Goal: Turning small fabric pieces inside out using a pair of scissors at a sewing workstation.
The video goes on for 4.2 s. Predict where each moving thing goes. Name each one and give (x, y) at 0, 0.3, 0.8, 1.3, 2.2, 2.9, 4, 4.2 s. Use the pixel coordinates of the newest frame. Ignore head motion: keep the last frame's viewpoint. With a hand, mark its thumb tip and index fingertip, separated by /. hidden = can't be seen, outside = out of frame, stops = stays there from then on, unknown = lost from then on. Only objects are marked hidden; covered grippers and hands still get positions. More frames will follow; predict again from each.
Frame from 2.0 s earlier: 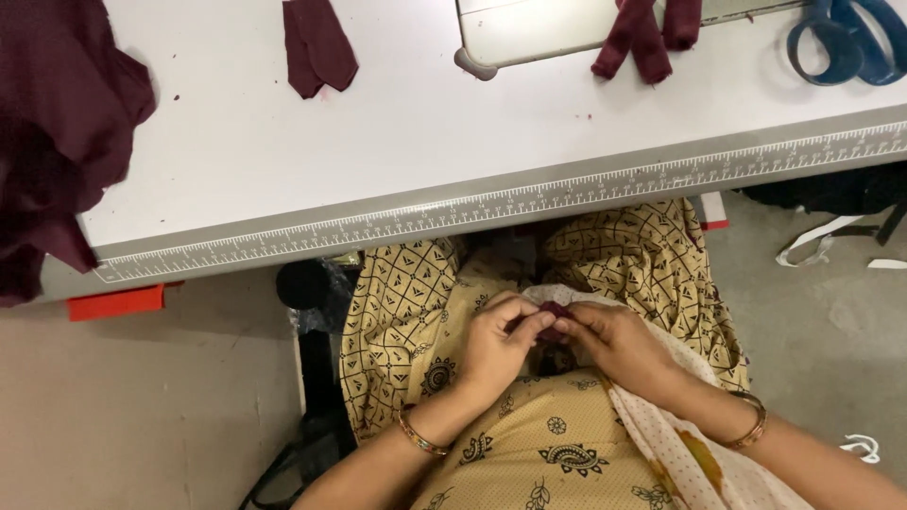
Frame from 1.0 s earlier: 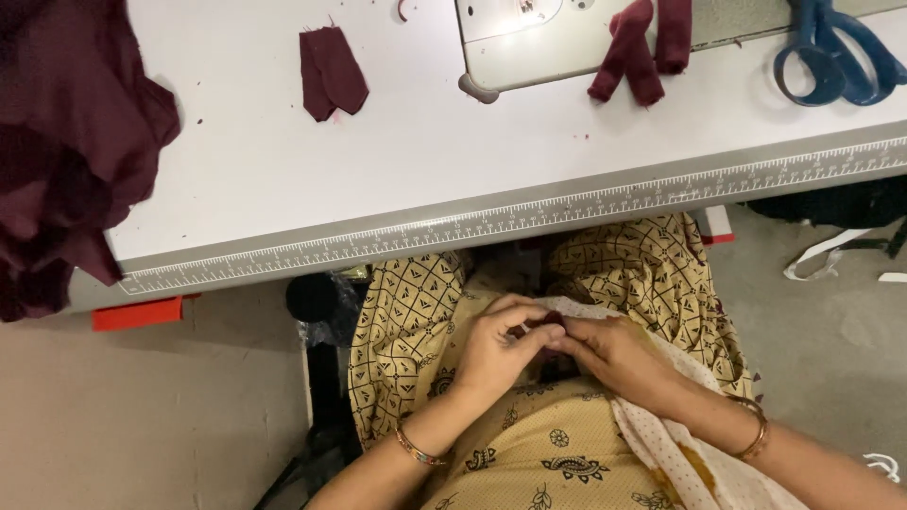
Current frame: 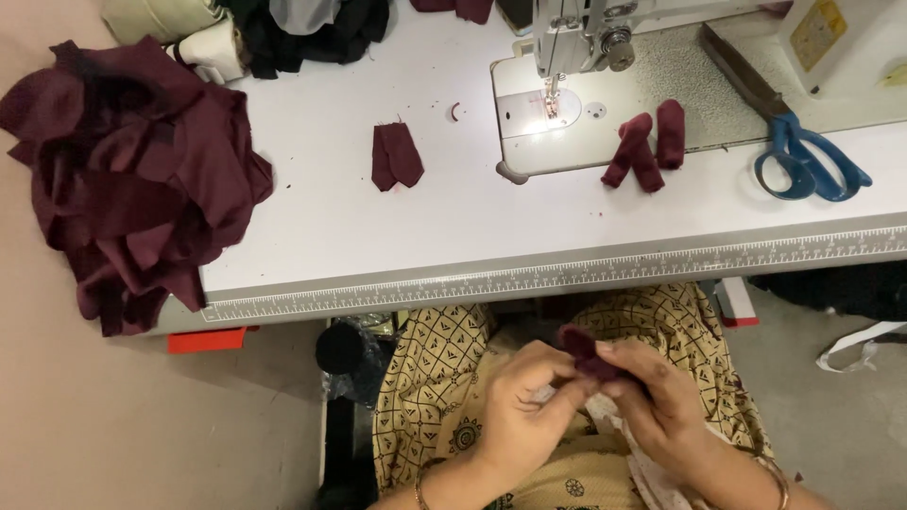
maroon fabric tab: (587, 354) (571, 359) (555, 355) (567, 366) (568, 371) (567, 376) (565, 362) (577, 375)
left hand: (587, 377)/(584, 370) (559, 361)/(550, 329) (540, 354)/(542, 334) (556, 366)/(557, 354) (554, 367)/(558, 357) (548, 370)/(556, 361) (550, 361)/(548, 341) (550, 370)/(558, 353)
right hand: (609, 384)/(610, 350) (598, 387)/(600, 352) (588, 381)/(588, 354) (594, 386)/(597, 360) (597, 389)/(602, 368) (595, 389)/(598, 371) (605, 391)/(591, 353) (605, 394)/(583, 355)

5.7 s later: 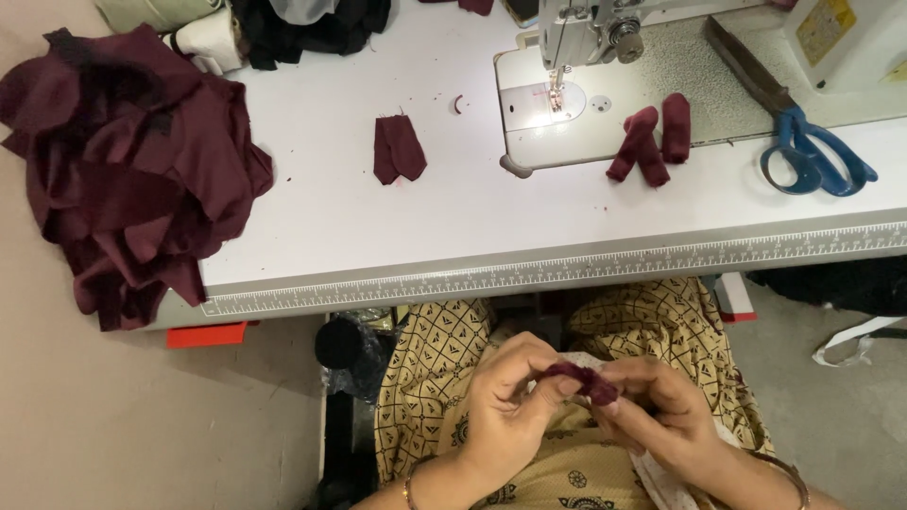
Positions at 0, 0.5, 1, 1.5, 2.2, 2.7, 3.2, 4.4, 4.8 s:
maroon fabric tab: (584, 381) (583, 384) (573, 364) (577, 352) (527, 322) (535, 328) (573, 365) (633, 142) (633, 142)
black-handled screwdriver: hidden hidden hidden (610, 359) (622, 339) (595, 365) (604, 345) (691, 213) (677, 218)
left hand: (576, 377)/(570, 380) (581, 383)/(570, 384) (560, 360)/(551, 356) (578, 361)/(563, 356) (502, 304)/(501, 300) (528, 312)/(522, 313) (557, 333)/(552, 308) (696, 410)/(710, 399) (575, 419)/(613, 409)
right hand: (613, 404)/(602, 371) (612, 409)/(604, 388) (612, 394)/(600, 367) (593, 369)/(579, 334) (589, 355)/(578, 352) (574, 385)/(573, 387) (574, 362)/(567, 347) (666, 216)/(661, 197) (652, 220)/(642, 209)

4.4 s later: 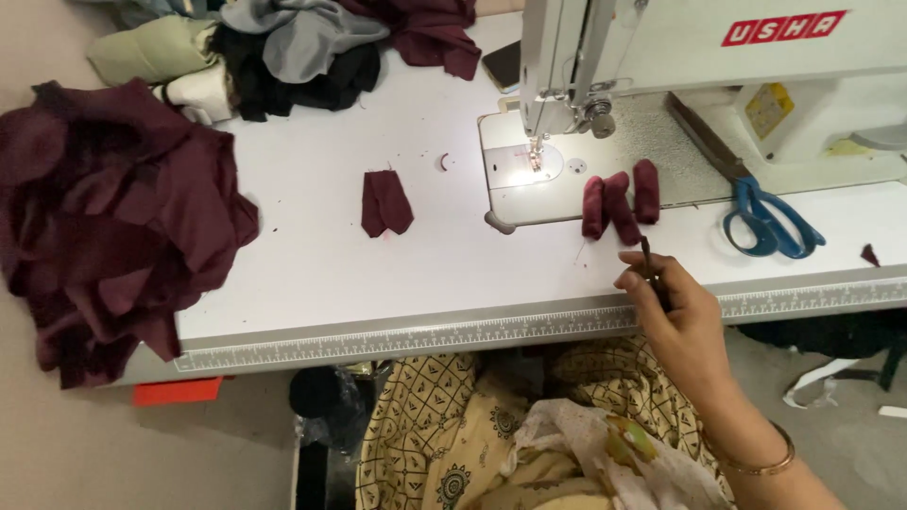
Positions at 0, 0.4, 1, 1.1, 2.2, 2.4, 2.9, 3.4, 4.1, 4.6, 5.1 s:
maroon fabric tab: (393, 201) (393, 201) (393, 207) (393, 207) (526, 328) (555, 352) (560, 360) (550, 362) (550, 359) (570, 362) (569, 367)
black-handled screwdriver: (653, 275) (641, 278) (650, 293) (650, 293) (623, 321) (608, 350) (625, 401) (607, 396) (577, 398) (600, 377) (602, 384)
left hand: (675, 494)/(686, 482) outside/(598, 506) (401, 203)/(376, 210) (403, 207)/(376, 210) (527, 333)/(493, 306) (555, 369)/(527, 344) (546, 380)/(510, 341) (545, 376)/(562, 367) (543, 385)/(557, 368) (544, 390)/(559, 371) (562, 403)/(567, 395)
right hand: (631, 277)/(625, 258) (618, 280)/(608, 269) (622, 291)/(619, 279) (621, 291)/(619, 278) (605, 342)/(586, 329) (581, 381)/(574, 357) (597, 384)/(607, 368) (579, 400)/(582, 378) (576, 398)/(570, 378) (579, 394)/(588, 378) (585, 403)/(587, 388)

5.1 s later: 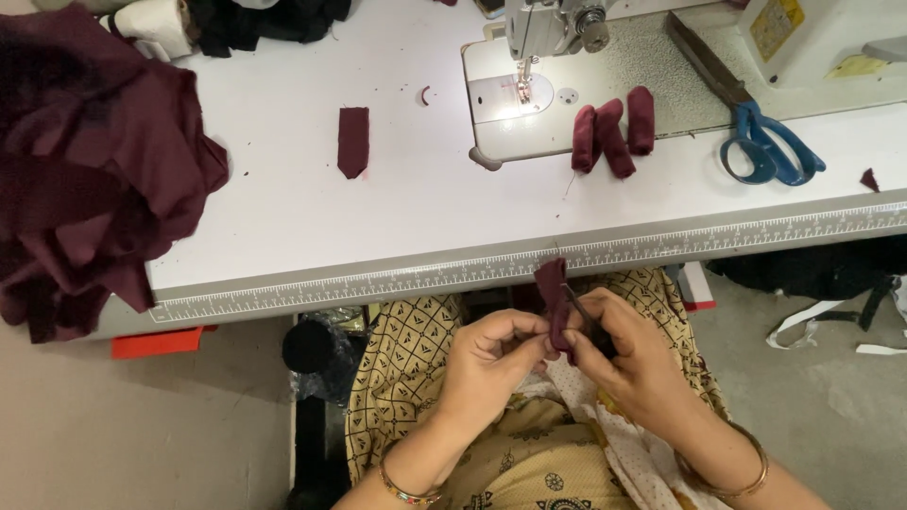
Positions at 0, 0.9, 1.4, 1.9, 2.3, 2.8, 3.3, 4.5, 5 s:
maroon fabric tab: (556, 305) (557, 296) (541, 293) (536, 295) (506, 292) (503, 293) (493, 288) (543, 288) (548, 290)
black-handled screwdriver: (588, 320) (596, 316) (598, 313) (589, 349) (598, 301) (568, 336) hidden hidden (587, 372)
left hand: (547, 340)/(553, 332) (539, 333)/(541, 317) (547, 339)/(546, 322) (544, 320)/(549, 325) (521, 306)/(534, 310) (522, 313)/(531, 311) (521, 323)/(527, 320) (558, 332)/(564, 327) (560, 314)/(560, 315)
right hand: (570, 339)/(573, 325) (561, 346)/(567, 320) (570, 336)/(583, 322) (573, 337)/(582, 320) (593, 323)/(586, 314) (575, 347)/(571, 352) (564, 349)/(538, 302) (607, 349)/(576, 329) (568, 350)/(572, 321)

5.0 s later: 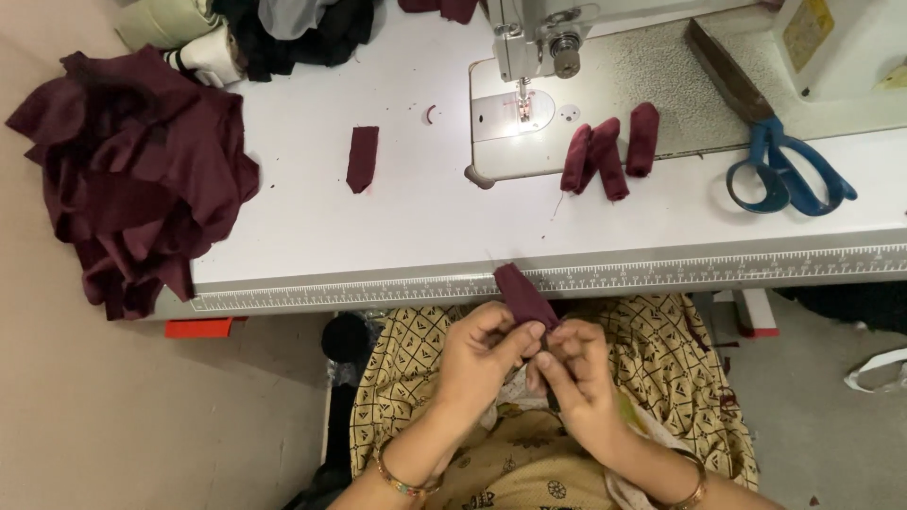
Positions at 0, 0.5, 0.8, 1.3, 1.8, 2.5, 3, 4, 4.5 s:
maroon fabric tab: (526, 300) (523, 333) (520, 333) (534, 342) (542, 351) (534, 356) (539, 361) (543, 358) (542, 370)
black-handled screwdriver: (550, 385) (527, 400) stops
left hand: (531, 325)/(531, 326) (528, 355)/(530, 357) (528, 359)/(531, 358) (529, 366)/(531, 372) (528, 369)/(530, 376) (529, 375)/(528, 380) stops
right hand: (545, 361)/(551, 333) (526, 382)/(524, 362) (545, 346)/(535, 352) (547, 368)/(545, 371) (542, 378)/(546, 383) (547, 382)/(551, 384) (545, 370)/(545, 376) (548, 376)/(541, 382) (549, 382)/(553, 395)

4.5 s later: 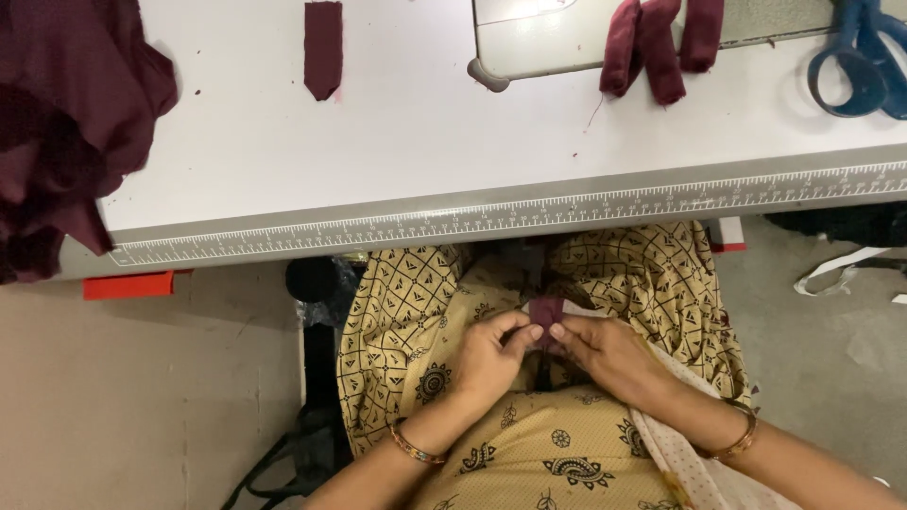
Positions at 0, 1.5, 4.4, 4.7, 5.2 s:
maroon fabric tab: (546, 319) (534, 326) (592, 298) stops
black-handled screwdriver: (544, 370) hidden (647, 320) stops
right hand: (555, 332)/(556, 343) (540, 365)/(531, 340) (616, 318)/(599, 280) stops

